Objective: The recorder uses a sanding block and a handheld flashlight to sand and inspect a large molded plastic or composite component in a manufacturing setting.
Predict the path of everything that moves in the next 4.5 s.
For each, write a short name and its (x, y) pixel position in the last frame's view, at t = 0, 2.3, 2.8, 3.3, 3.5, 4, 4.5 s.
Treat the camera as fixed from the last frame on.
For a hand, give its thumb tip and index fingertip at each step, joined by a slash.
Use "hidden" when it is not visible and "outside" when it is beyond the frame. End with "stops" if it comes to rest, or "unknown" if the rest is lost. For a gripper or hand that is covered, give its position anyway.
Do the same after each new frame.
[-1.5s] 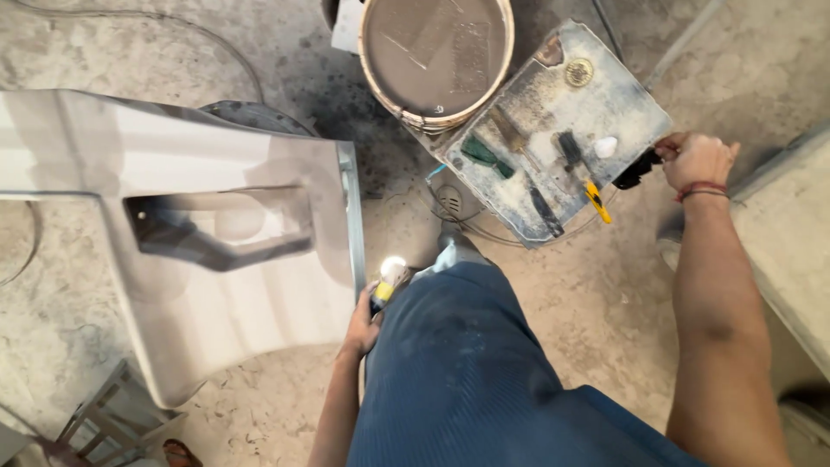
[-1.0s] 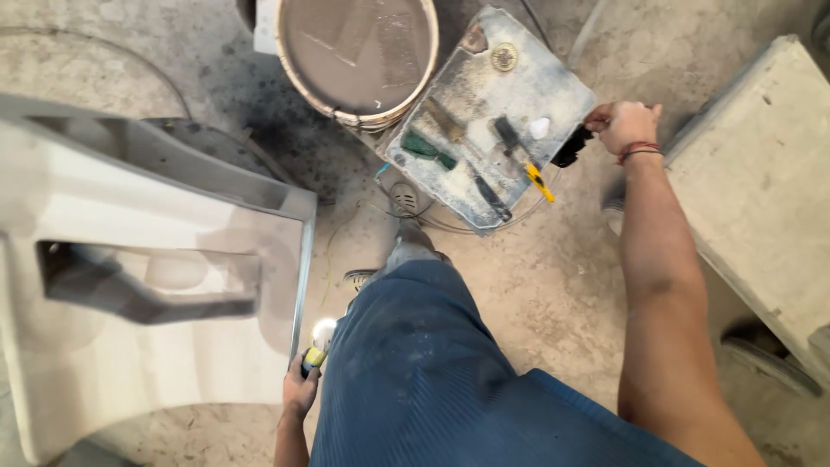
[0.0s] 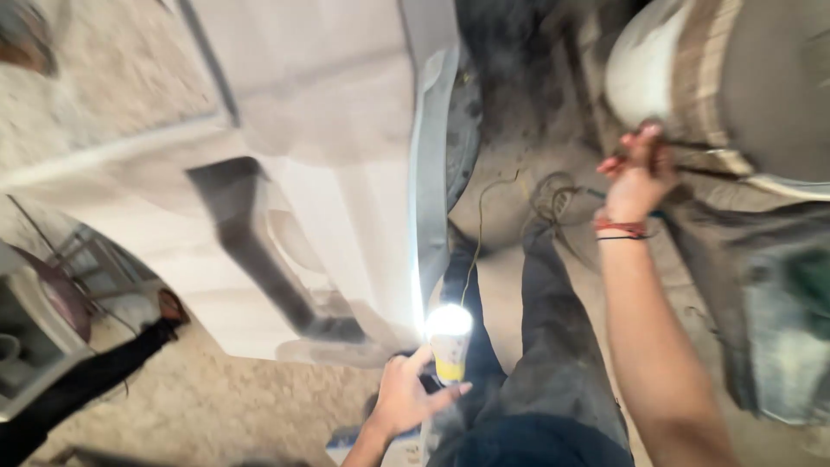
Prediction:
corded bulb lamp with yellow tape: (449, 344) hidden hidden (461, 366) (463, 335) (526, 286) (525, 64)
large grey molded toilet body: (279, 182) (295, 169) (295, 169) (295, 169) (295, 169) (295, 169) (299, 191)
black hooked metal tool: (700, 170) (435, 136) (417, 155) (439, 152) (658, 150) (718, 170) (718, 170)
right hand: (649, 129)/(638, 131) (414, 150)/(404, 136) (408, 162)/(399, 160) (429, 157)/(421, 162) (628, 150)/(625, 160) (622, 211)/(633, 183) outside

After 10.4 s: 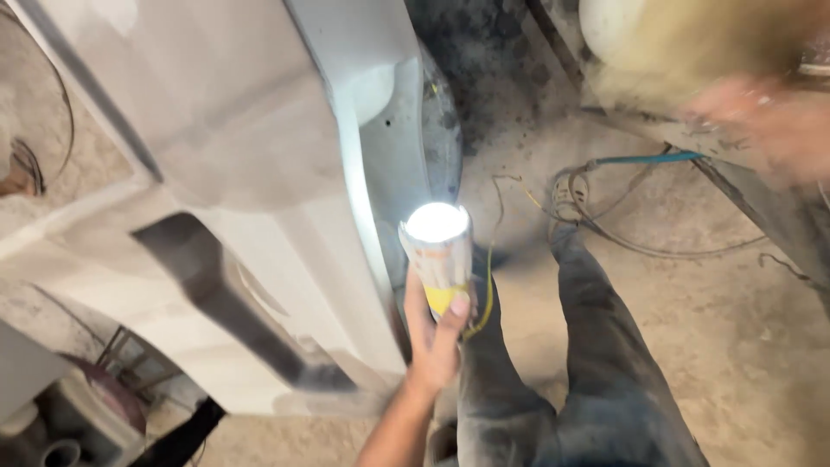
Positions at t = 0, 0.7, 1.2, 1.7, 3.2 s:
corded bulb lamp with yellow tape: (441, 257) (462, 293) (466, 275) (456, 282) (464, 261)
yellowish sanding sponge block: (707, 52) (393, 49) (570, 81) (409, 46) (488, 23)
left hand: (459, 299)/(443, 248) (477, 329)/(460, 268) (487, 307)/(460, 258) (476, 309)/(443, 262) (472, 282)/(465, 269)
right hand: (695, 196)/(680, 172) (416, 84)/(398, 85) (598, 89)/(586, 16) (425, 105)/(419, 102) (512, 32)/(506, 15)

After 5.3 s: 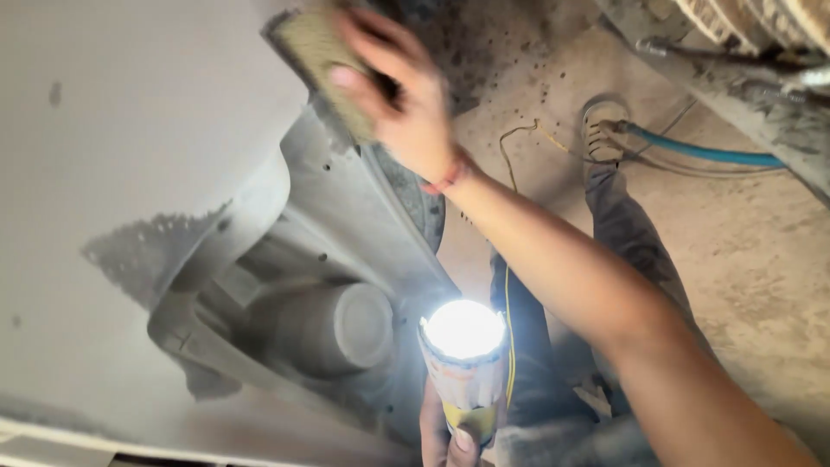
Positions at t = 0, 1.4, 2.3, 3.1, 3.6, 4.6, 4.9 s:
corded bulb lamp with yellow tape: (466, 366) (488, 451) outside (508, 445) outside (508, 458) (484, 404)
yellowish sanding sponge block: (327, 71) (372, 112) (455, 380) (417, 315) (377, 397) (412, 303) (466, 298)
left hand: (467, 445)/(457, 361) outside outside (520, 466)/(496, 434) outside outside/(493, 442) (506, 426)/(510, 413)
right hand: (349, 96)/(351, 53) (402, 109)/(406, 99) (497, 356)/(476, 347) (423, 312)/(398, 291) (404, 402)/(369, 401) (431, 322)/(403, 320) (481, 309)/(461, 299)

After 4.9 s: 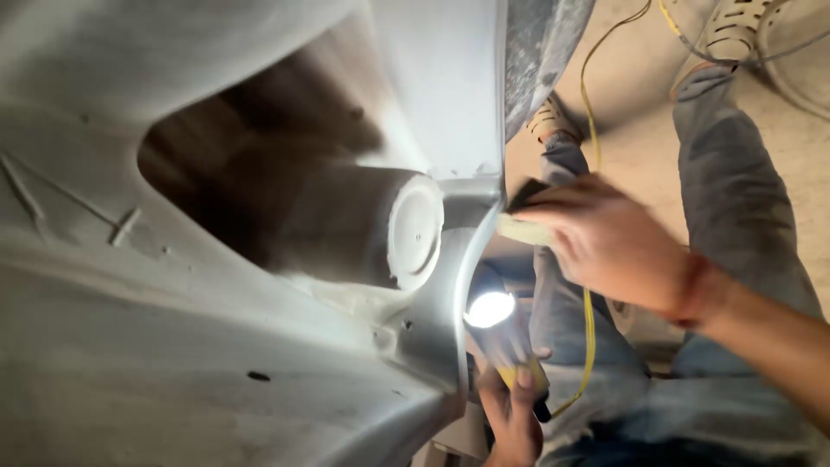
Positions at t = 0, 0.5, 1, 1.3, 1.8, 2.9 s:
corded bulb lamp with yellow tape: (503, 340) (478, 366) (471, 279) (452, 269) (467, 286) (479, 263)
large grey molded toilet body: (240, 233) (240, 233) (240, 233) (240, 233) (240, 233) (274, 229)
yellowish sanding sponge block: (525, 218) (428, 251) (475, 285) (441, 240) (446, 264) hidden
left hand: (530, 373)/(529, 353) (523, 393)/(512, 351) (512, 270)/(480, 243) (488, 279)/(458, 253) (497, 292)/(470, 282) (499, 271)/(461, 260)
right hand: (545, 239)/(517, 218) (471, 257)/(451, 256) (482, 305)/(445, 275) (474, 221)/(448, 253) (461, 247)/(450, 273) (347, 83)/(330, 88)

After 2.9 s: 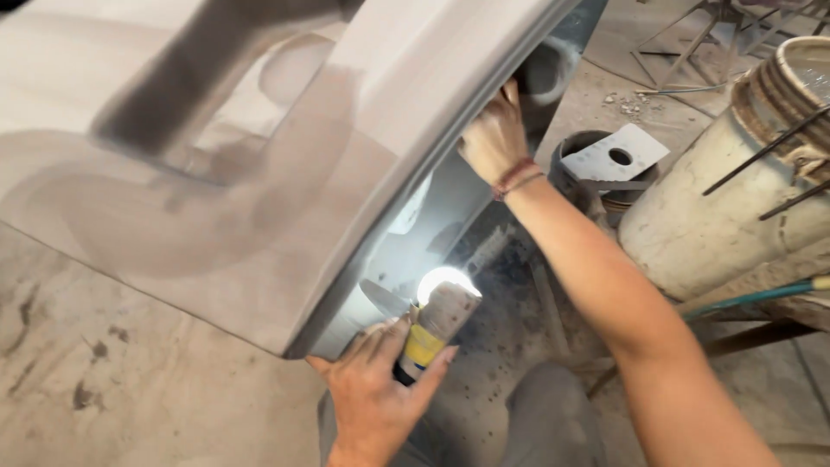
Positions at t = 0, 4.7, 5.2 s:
corded bulb lamp with yellow tape: (436, 320) (491, 380) (522, 375)
large grey molded toilet body: (285, 156) (371, 217) (348, 208)
left hand: (448, 352)/(408, 320) (493, 421)/(466, 374) (515, 408)/(501, 370)

